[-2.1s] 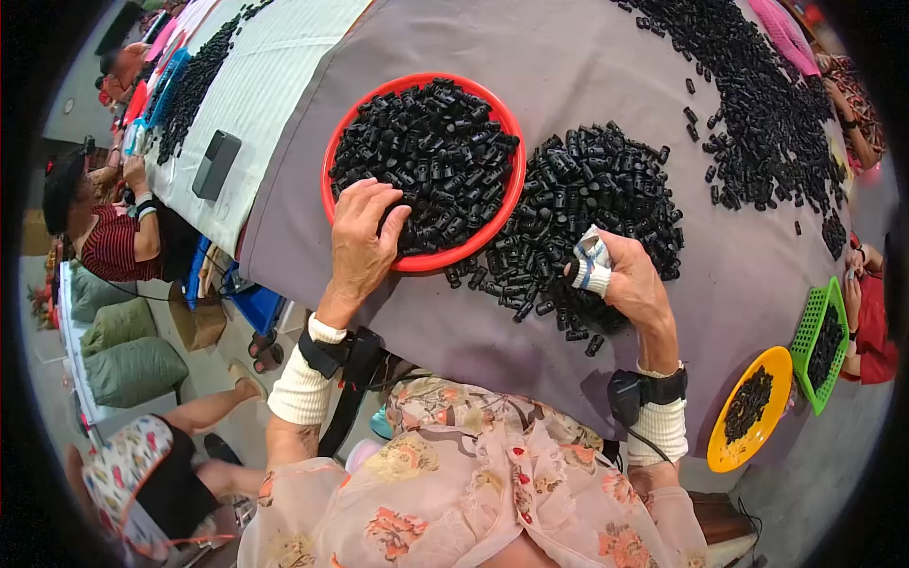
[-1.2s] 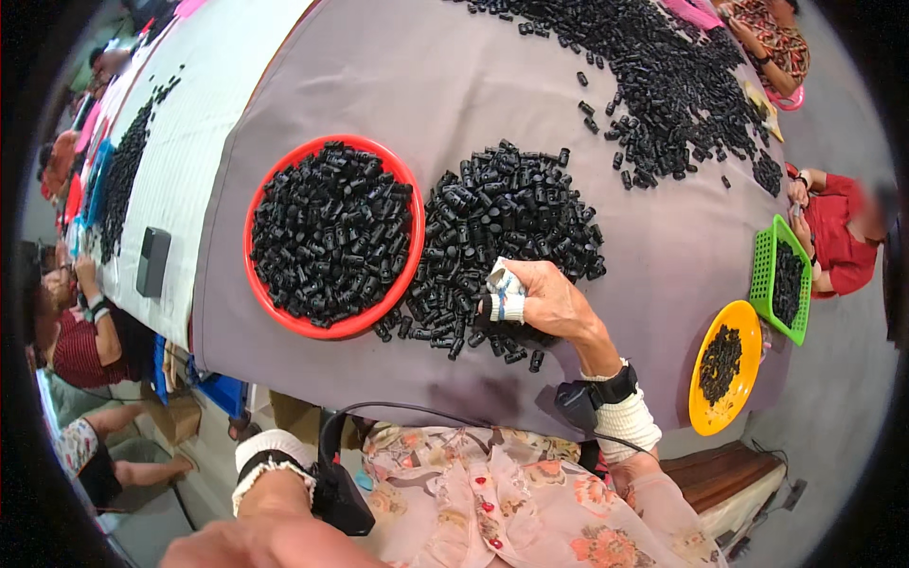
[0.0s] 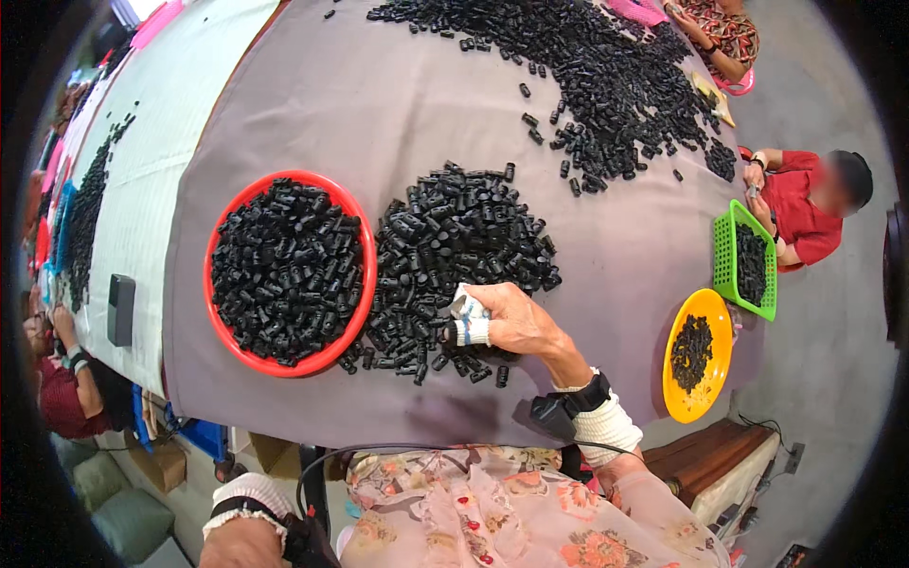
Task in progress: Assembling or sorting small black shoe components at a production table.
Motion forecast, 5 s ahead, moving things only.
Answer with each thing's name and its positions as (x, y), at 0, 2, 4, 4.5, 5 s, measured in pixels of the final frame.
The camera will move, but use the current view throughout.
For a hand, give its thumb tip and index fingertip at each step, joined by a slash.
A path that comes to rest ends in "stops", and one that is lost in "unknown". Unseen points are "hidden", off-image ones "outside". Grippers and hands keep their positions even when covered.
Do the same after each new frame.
small metal trimming blade: (452, 305) (457, 307) (463, 308) (497, 280) (514, 269)
right hand: (451, 332)/(463, 321) (461, 331)/(464, 320) (466, 335)/(464, 320) (486, 306)/(492, 293) (501, 285)/(508, 286)

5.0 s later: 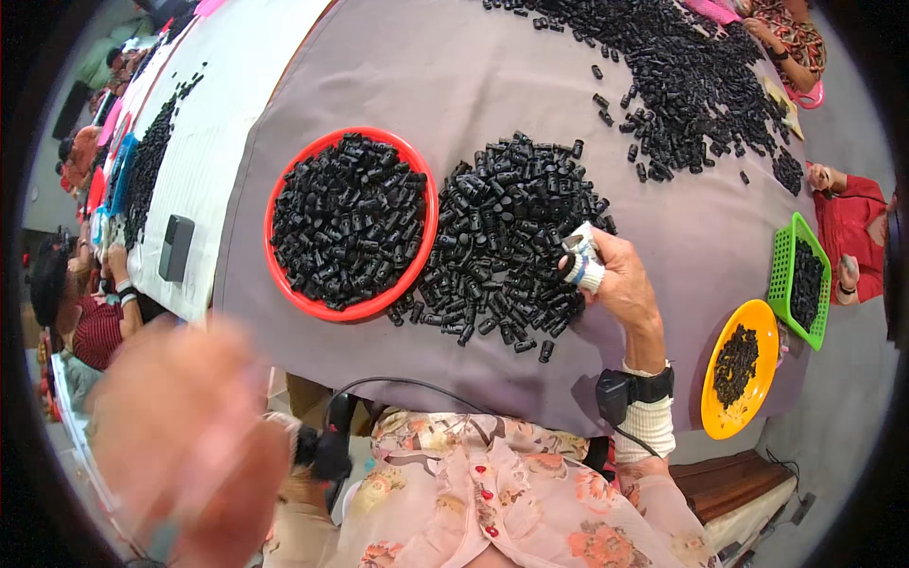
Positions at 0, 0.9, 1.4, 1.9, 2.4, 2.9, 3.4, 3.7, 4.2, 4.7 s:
small metal trimming blade: (574, 241) (547, 241) (525, 221) (540, 231) (539, 240) (534, 234) (515, 230) (510, 232) (511, 236) (504, 241)
small black plastic cylindrical part: hidden (496, 262) (505, 246) (504, 243) (501, 239) (493, 240) (491, 244) stops
left hand: (192, 523)/(179, 512) (489, 268)/(488, 263) (497, 254)/(493, 243) (487, 241)/(488, 212) (484, 238)/(489, 213) (484, 239)/(493, 214) (476, 243)/(490, 211) (477, 243)/(492, 214) (480, 244)/(497, 216) (476, 241)/(499, 223)
right hand: (560, 256)/(566, 259) (537, 269)/(536, 254) (514, 253)/(514, 226) (515, 262)/(520, 227) (509, 266)/(517, 234) (504, 262)/(518, 231) (497, 264)/(516, 241) (497, 263)/(513, 242) (501, 272)/(516, 248) (497, 277)/(515, 253)

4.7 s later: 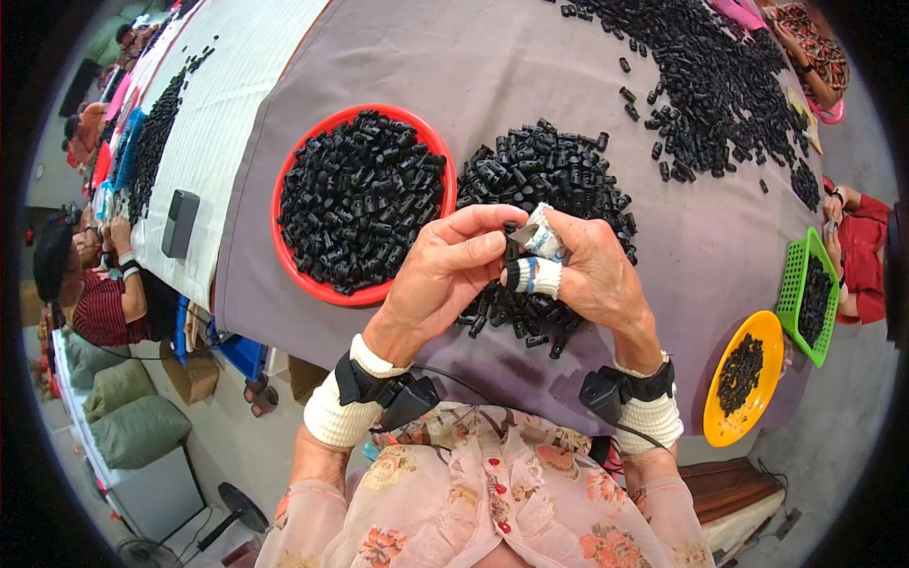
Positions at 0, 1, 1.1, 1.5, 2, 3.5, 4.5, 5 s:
small metal trimming blade: (523, 233) (518, 241) (517, 243) (527, 237) (513, 244) (557, 229) (515, 230) (518, 229)
left hand: (495, 232)/(519, 214) (493, 237)/(514, 221) (495, 239)/(513, 222) (484, 237)/(506, 220) (491, 239)/(512, 224) (500, 268)/(509, 250) (471, 241)/(491, 216) (473, 241)/(491, 219)
right hand: (514, 271)/(534, 246) (505, 276)/(523, 249) (504, 275)/(518, 249) (506, 274)/(534, 253) (504, 280)/(523, 255) (543, 255)/(551, 244) (493, 276)/(521, 249) (497, 274)/(519, 250)

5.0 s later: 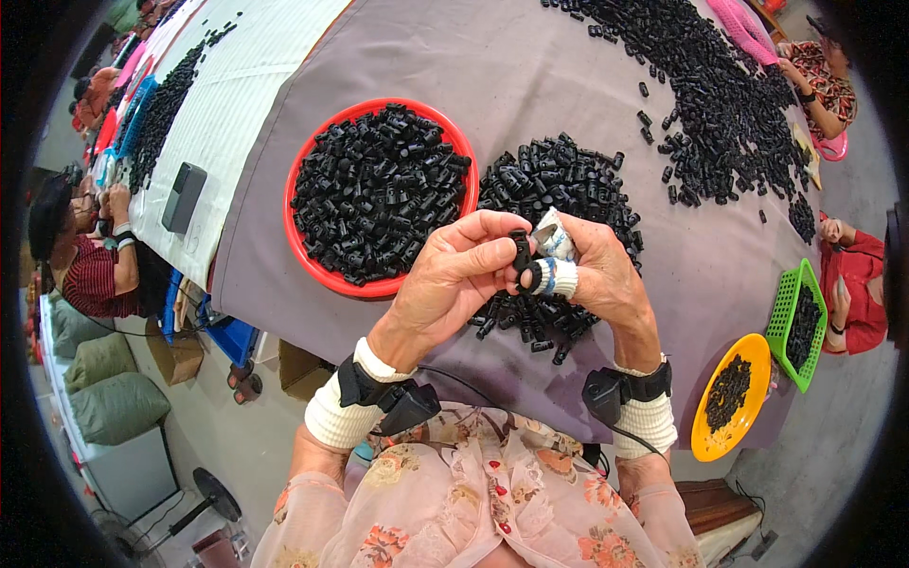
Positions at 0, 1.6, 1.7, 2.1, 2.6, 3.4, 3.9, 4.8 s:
small metal trimming blade: (541, 236) (542, 240) (538, 241) (539, 242) (541, 246) (551, 246) (539, 258) (553, 245)
left hand: (500, 242)/(517, 223) (508, 241)/(527, 225) (511, 238)/(528, 225) (513, 238)/(528, 226) (514, 239)/(531, 228) (521, 244)/(536, 233) (521, 243)/(535, 232) (528, 245)/(532, 233)

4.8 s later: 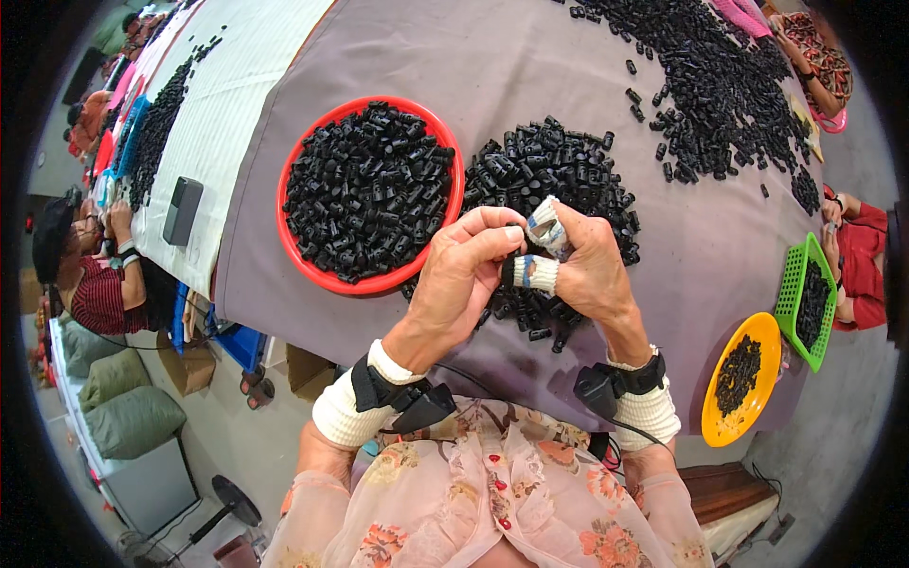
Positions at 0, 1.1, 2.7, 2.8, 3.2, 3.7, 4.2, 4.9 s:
small metal trimming blade: (538, 230) (552, 223) (537, 219) (534, 218) (526, 226) (570, 213) (595, 212) (581, 210)
small black plastic cylindrical part: (517, 246) (521, 236) (436, 220) (441, 223) (471, 230) (373, 205) hidden hidden
left hand: (512, 232)/(516, 220) (509, 235)/(517, 214) (404, 206)/(432, 191) (410, 209)/(439, 196) (442, 212)/(470, 208) (351, 189)/(361, 189) (463, 246)/(457, 233) (509, 239)/(501, 219)
right hand: (512, 265)/(534, 239) (529, 254)/(521, 253) (509, 251)/(514, 247) (505, 253)/(510, 245) (494, 268)/(510, 249) (540, 243)/(550, 234) (572, 238)/(572, 233) (550, 244)/(558, 232)

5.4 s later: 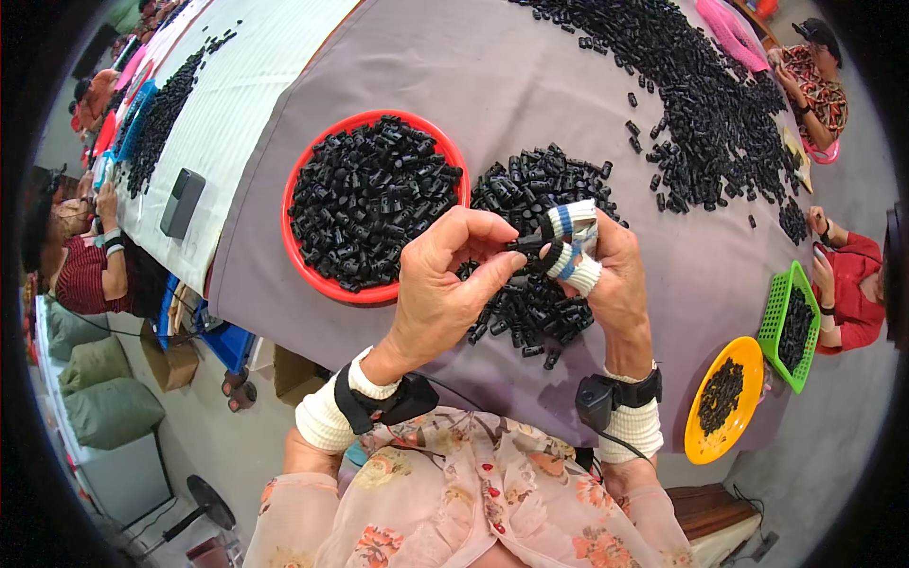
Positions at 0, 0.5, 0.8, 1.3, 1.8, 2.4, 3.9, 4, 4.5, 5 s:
small metal trimming blade: (581, 227) (576, 240) (573, 250) (561, 261) (559, 256) (558, 261) (550, 257) (549, 257) (542, 259) (532, 247)
small black plastic cylindrical part: (525, 244) (522, 251) (522, 252) (517, 249) (518, 256) (518, 253) stops
left hand: (515, 259)/(507, 234) (512, 259)/(511, 230) (510, 256)/(511, 227) (514, 255)/(517, 227) (504, 241)/(518, 226) (508, 255)/(516, 226) (500, 253)/(508, 230) (501, 253)/(508, 230) (500, 257)/(511, 231) (496, 242)/(514, 228)
right hand: (541, 254)/(547, 232) (539, 264)/(545, 235) (535, 272)/(542, 242) (525, 278)/(534, 250) (525, 278)/(535, 249) (522, 280)/(533, 251) (516, 284)/(534, 260) (515, 282)/(533, 260) (514, 282)/(530, 261) (509, 276)/(528, 259)

